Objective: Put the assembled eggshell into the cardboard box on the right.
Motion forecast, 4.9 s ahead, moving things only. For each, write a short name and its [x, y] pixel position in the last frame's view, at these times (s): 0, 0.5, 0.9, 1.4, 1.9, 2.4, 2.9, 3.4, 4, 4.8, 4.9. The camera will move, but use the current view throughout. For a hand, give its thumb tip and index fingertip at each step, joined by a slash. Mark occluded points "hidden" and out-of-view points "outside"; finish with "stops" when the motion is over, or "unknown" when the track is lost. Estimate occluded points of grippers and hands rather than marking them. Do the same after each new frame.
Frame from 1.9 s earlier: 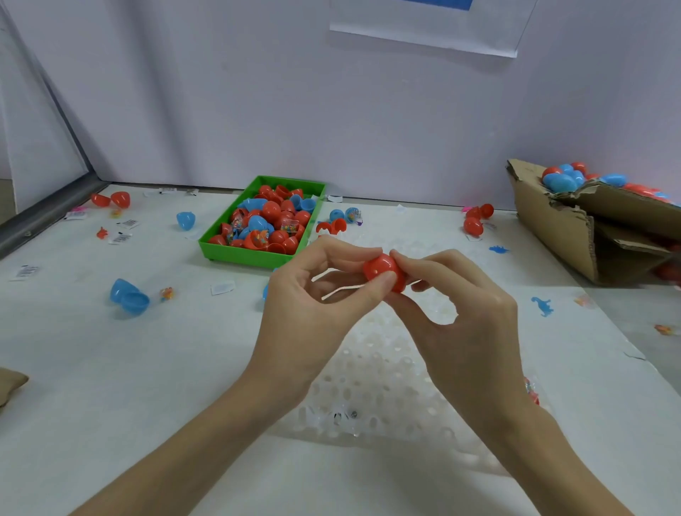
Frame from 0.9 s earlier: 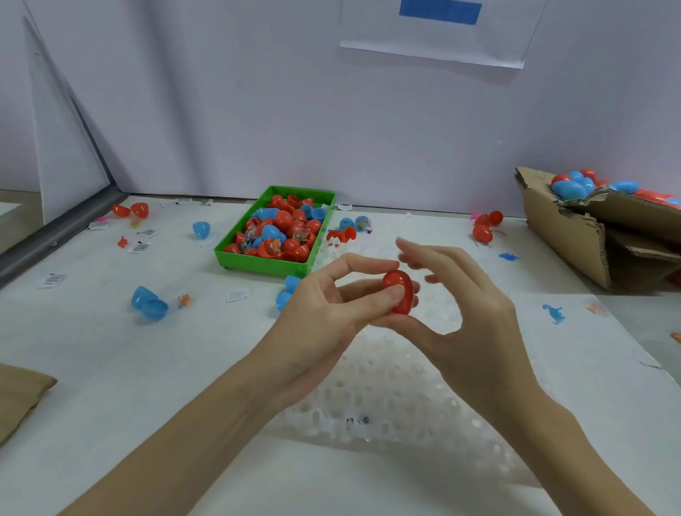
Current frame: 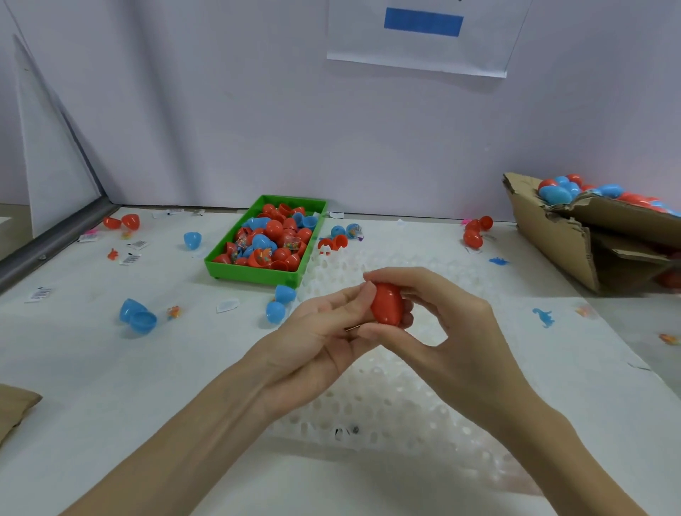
red plastic eggshell: [387, 304] [390, 300] [385, 301] [390, 296] [373, 298] [375, 307] [375, 300] [374, 301] [368, 302] [372, 297] [370, 303]
left hand: [372, 285]/[400, 300] [377, 281]/[412, 297] [389, 302]/[386, 303] [376, 279]/[423, 307] [373, 280]/[387, 301] [380, 309]/[376, 301] [368, 280]/[376, 303] [367, 294]/[379, 296] [363, 283]/[385, 297] [385, 296]/[374, 300] [381, 301]/[371, 303]
right hand: [364, 328]/[370, 274] [377, 316]/[375, 284] [372, 327]/[382, 279] [380, 308]/[376, 281] [375, 309]/[367, 278] [362, 329]/[358, 277] [369, 320]/[363, 277] [360, 320]/[353, 278] [360, 325]/[358, 271] [366, 320]/[364, 285] [369, 323]/[363, 282]

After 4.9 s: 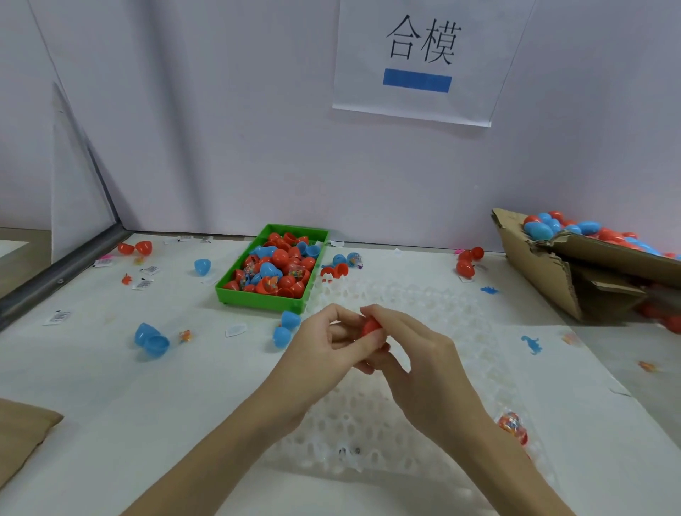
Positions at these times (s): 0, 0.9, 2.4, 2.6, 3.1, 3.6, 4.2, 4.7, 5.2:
red plastic eggshell: [513, 429] [513, 429] [513, 429] [513, 429] [508, 449] [506, 447] [392, 352] [385, 347] [382, 347]
left hand: [382, 329]/[372, 330] [374, 323]/[377, 335] [365, 344]/[357, 354] [364, 360]/[355, 360] [364, 359]/[356, 362] [365, 358]/[357, 364] [404, 379]/[392, 340] [398, 364]/[386, 341] [402, 362]/[386, 339]
right hand: [370, 349]/[365, 311] [363, 348]/[362, 305] [457, 359]/[453, 357] [495, 403]/[479, 386] [492, 422]/[487, 412] [488, 419]/[485, 413] [402, 339]/[410, 343] [396, 333]/[403, 340] [396, 334]/[393, 331]

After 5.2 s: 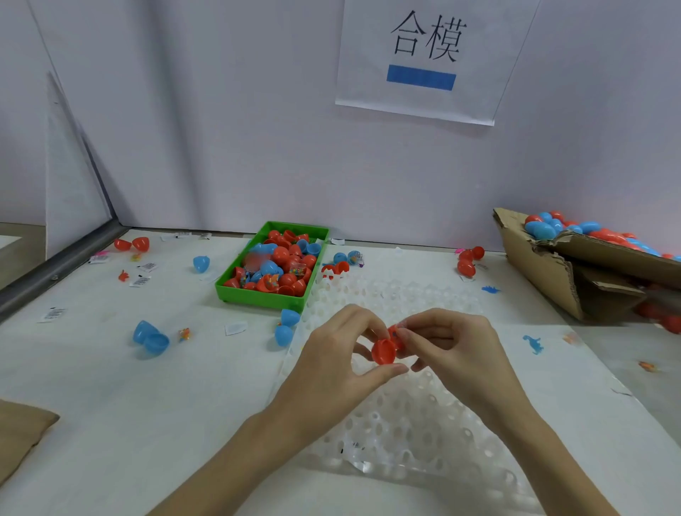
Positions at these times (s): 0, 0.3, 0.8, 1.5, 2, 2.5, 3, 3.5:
red plastic eggshell: [389, 347] [387, 343] [369, 339] [370, 329] [369, 330] [367, 333] [400, 319] [372, 322]
left hand: [408, 361]/[391, 338] [402, 356]/[396, 323] [383, 336]/[378, 329] [374, 330]/[376, 328] [375, 325]/[381, 310] [370, 321]/[371, 320] [389, 331]/[385, 306] [381, 321]/[381, 310]
right hand: [401, 333]/[397, 330] [398, 327]/[399, 330] [398, 338]/[373, 333] [387, 326]/[379, 319] [386, 325]/[379, 299] [384, 331]/[367, 309] [407, 310]/[403, 300] [394, 322]/[381, 300]

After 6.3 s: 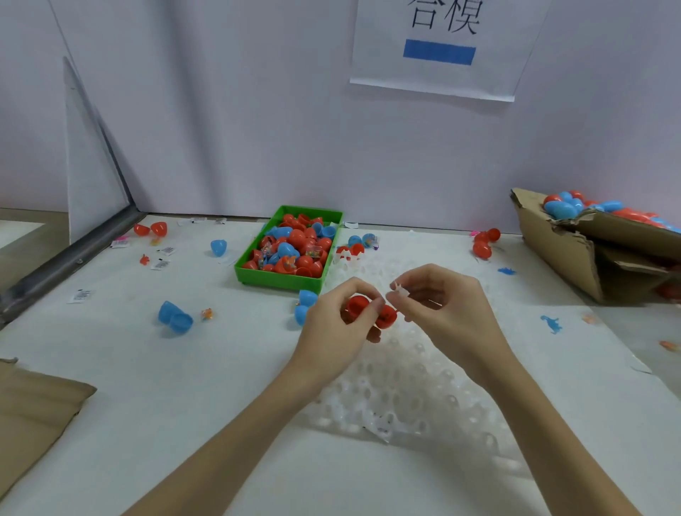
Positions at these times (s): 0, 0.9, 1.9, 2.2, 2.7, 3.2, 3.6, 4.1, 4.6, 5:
red plastic eggshell: [371, 312] [371, 309] [373, 299] [374, 299] [374, 297] [379, 283] [383, 286] stops
left hand: [381, 303]/[386, 304] [395, 322]/[388, 300] [382, 304]/[391, 277] [379, 296]/[390, 276] [370, 287]/[383, 284] [360, 276]/[376, 270] [376, 288]/[380, 265] [386, 299]/[391, 262] [388, 298]/[395, 262] [392, 297]/[388, 260]
right hand: [391, 295]/[394, 288] [397, 300]/[394, 299] [389, 303]/[383, 295] [388, 303]/[392, 296] [382, 296]/[381, 292] [394, 291]/[398, 290] [395, 291]/[399, 289] [404, 284]/[390, 277] [394, 285]/[399, 276] [395, 285]/[396, 262]

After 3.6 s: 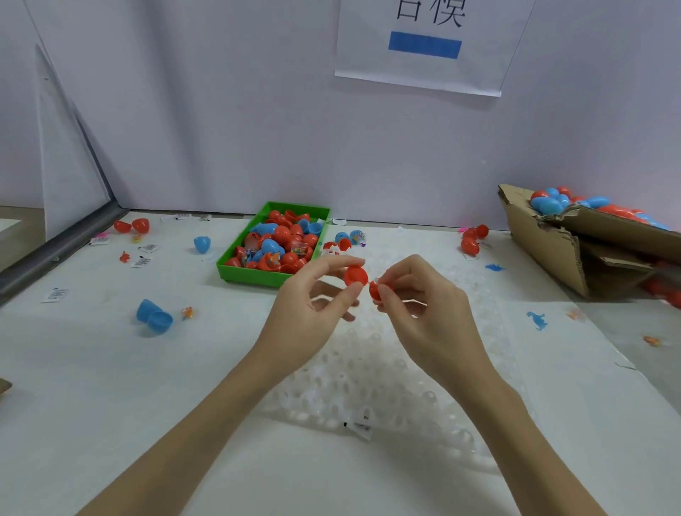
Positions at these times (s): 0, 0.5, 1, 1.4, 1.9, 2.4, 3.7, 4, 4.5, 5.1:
left hand: [359, 285]/[362, 261] [368, 296]/[373, 258] [369, 295]/[377, 258] [373, 294]/[370, 256] [374, 290]/[368, 246] [363, 294]/[365, 259] [380, 292]/[376, 251] [380, 296]/[381, 261] [378, 288]/[383, 258] [359, 277]/[371, 277]
right hand: [378, 287]/[381, 286] [387, 280]/[372, 274] [376, 282]/[381, 273] [376, 281]/[378, 258] [394, 270]/[380, 257] [353, 291]/[371, 270] [385, 262]/[347, 272] [377, 272]/[346, 274] [378, 273]/[350, 276] [511, 176]/[495, 167]

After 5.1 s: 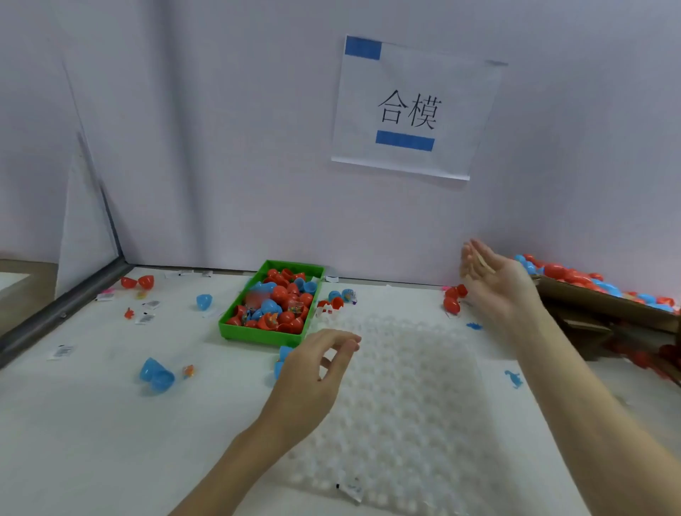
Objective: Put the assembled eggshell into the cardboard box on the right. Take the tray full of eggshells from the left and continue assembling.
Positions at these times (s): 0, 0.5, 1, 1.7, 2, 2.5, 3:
white tray full of red and blue eggshells: hidden outside outside outside outside outside [167, 469]
left hand: [352, 342]/[362, 341] [282, 334]/[288, 329] outside outside outside outside [108, 375]/[87, 401]
right hand: [480, 252]/[466, 243] [318, 367]/[293, 365] outside outside outside outside [323, 466]/[325, 468]

